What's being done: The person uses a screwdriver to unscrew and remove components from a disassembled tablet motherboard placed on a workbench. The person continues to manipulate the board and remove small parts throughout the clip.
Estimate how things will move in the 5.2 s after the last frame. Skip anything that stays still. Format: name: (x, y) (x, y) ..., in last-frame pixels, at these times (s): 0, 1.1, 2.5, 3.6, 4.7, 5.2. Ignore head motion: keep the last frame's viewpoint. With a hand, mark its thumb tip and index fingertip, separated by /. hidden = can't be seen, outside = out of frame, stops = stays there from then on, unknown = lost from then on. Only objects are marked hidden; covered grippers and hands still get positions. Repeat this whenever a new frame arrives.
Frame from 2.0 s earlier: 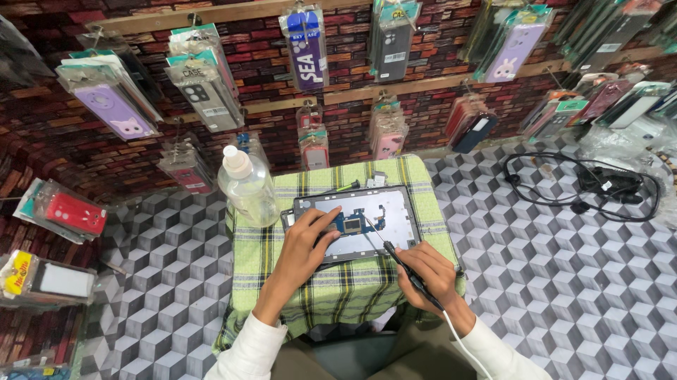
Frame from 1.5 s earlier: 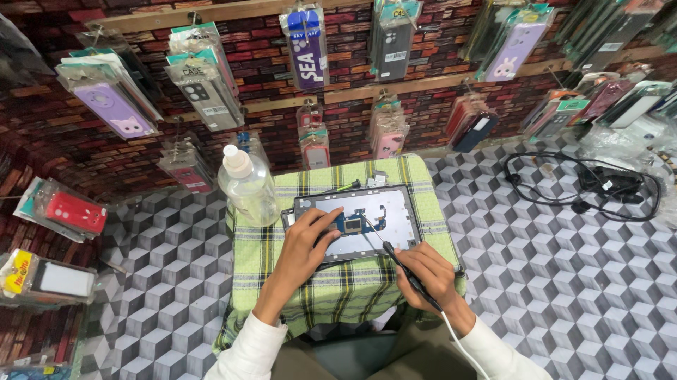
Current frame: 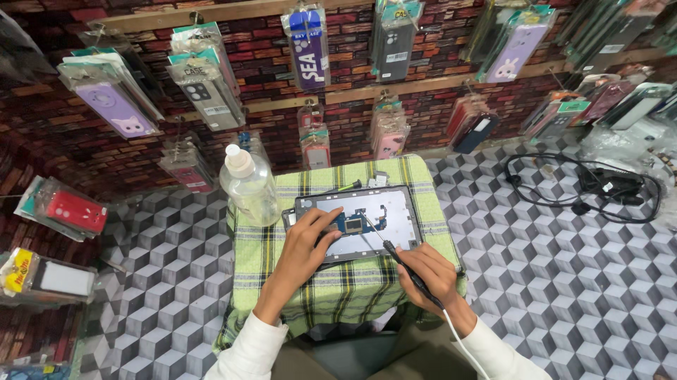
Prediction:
black soldering iron with white cord: (405, 268) (402, 268) (397, 270) stops
right hand: (401, 261)/(401, 251) (398, 260)/(397, 249) (393, 265)/(390, 249) (388, 268)/(384, 252) stops

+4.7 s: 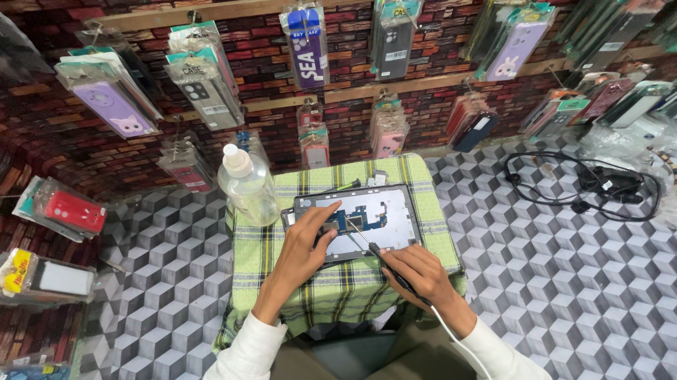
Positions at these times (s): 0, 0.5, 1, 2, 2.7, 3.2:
black soldering iron with white cord: (391, 270) (392, 270) (390, 269) (390, 269) (422, 257) (418, 257)
right hand: (386, 267)/(383, 251) (388, 266)/(383, 251) (383, 266)/(381, 249) (382, 267)/(381, 248) (417, 255)/(413, 244) (413, 254)/(410, 244)

